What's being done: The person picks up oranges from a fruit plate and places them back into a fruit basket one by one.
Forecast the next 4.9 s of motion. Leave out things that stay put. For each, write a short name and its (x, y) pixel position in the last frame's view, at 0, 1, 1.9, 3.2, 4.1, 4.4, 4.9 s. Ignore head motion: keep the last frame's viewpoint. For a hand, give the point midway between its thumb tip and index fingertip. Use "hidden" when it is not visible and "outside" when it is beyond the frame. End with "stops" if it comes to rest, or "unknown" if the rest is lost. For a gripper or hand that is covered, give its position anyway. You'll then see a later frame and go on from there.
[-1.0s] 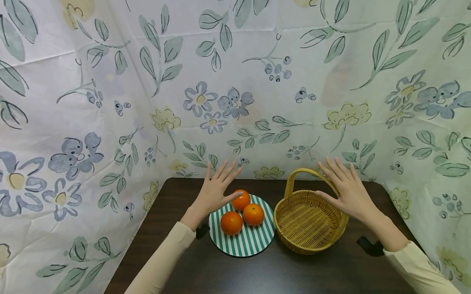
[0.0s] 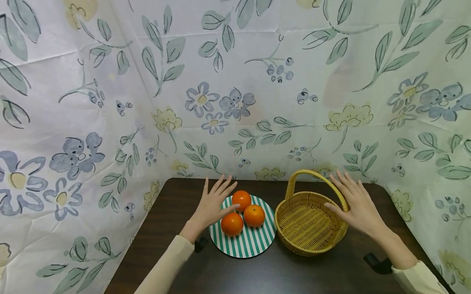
left hand: (237, 195) (235, 206) (234, 215) (236, 222) stops
right hand: (330, 192) (336, 205) (333, 220) (331, 233) stops

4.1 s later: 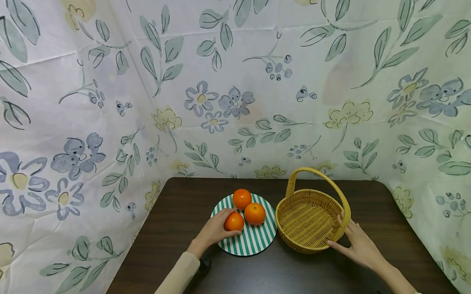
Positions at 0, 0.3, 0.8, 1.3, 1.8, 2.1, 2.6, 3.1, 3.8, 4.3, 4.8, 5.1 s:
orange: (234, 222) (234, 222) (236, 221) (237, 220) (238, 216) (240, 213) (244, 208) (247, 206) (251, 203) (257, 203) (265, 202) (267, 203)
yellow wicker basket with handle: (311, 219) (311, 219) (311, 219) (311, 218) (311, 217) (310, 215) (309, 213) (308, 211) stops
left hand: (237, 222) (238, 223) (239, 220) (242, 219) (242, 215) (244, 212) (248, 206) (250, 204) (255, 201) (262, 199) (270, 200) (273, 200)
right hand: (334, 230) (335, 229) (335, 229) (334, 228) (334, 227) (334, 225) (332, 222) (331, 219) stops

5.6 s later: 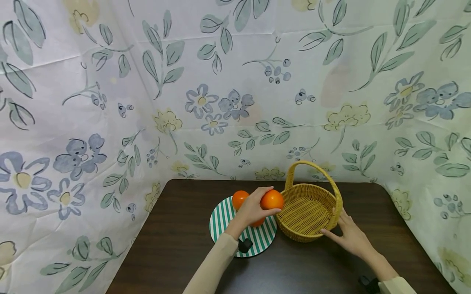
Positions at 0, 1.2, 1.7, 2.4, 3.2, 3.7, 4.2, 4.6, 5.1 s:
orange: (272, 202) (284, 202) (288, 205) (293, 209) stops
left hand: (277, 199) (290, 199) (294, 202) (299, 207) (299, 204) stops

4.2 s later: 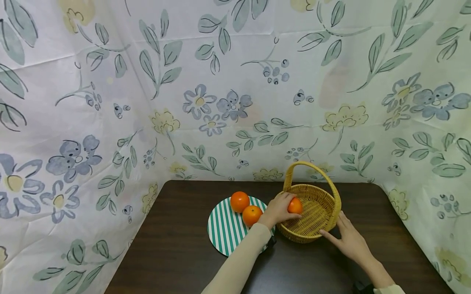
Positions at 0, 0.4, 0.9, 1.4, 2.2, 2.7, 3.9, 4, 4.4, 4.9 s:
left hand: (300, 207) (299, 206) (298, 204) (296, 203) (286, 203) (281, 205) (270, 212) (269, 212) (267, 215) (265, 218)

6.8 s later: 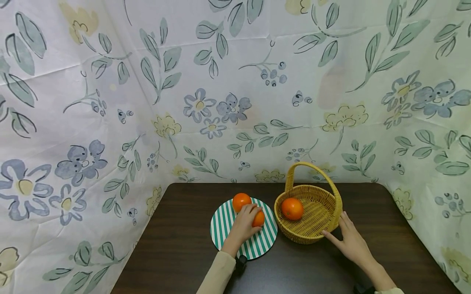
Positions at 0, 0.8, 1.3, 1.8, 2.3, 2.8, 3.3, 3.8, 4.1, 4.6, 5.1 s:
orange: (255, 217) (260, 214) (263, 214) (267, 212) (272, 210) (277, 210) (284, 213) (288, 214) (290, 215) (295, 218) (299, 220)
left hand: (262, 219) (266, 215) (268, 214) (272, 211) (278, 209) (284, 209) (290, 212) (294, 213) (296, 215) (301, 218) (305, 220)

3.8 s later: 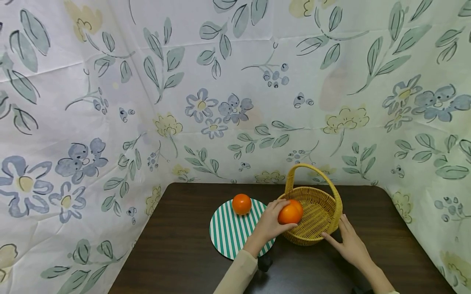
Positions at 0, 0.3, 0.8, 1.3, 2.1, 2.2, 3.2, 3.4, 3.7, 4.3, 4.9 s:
orange: (288, 216) (291, 216) (296, 219) (299, 222) (307, 225) (307, 224) (310, 224) (310, 224) (311, 224) stops
left hand: (294, 214) (297, 216) (301, 219) (305, 221) (313, 225) (313, 225) (316, 225) (316, 224) (317, 224) stops

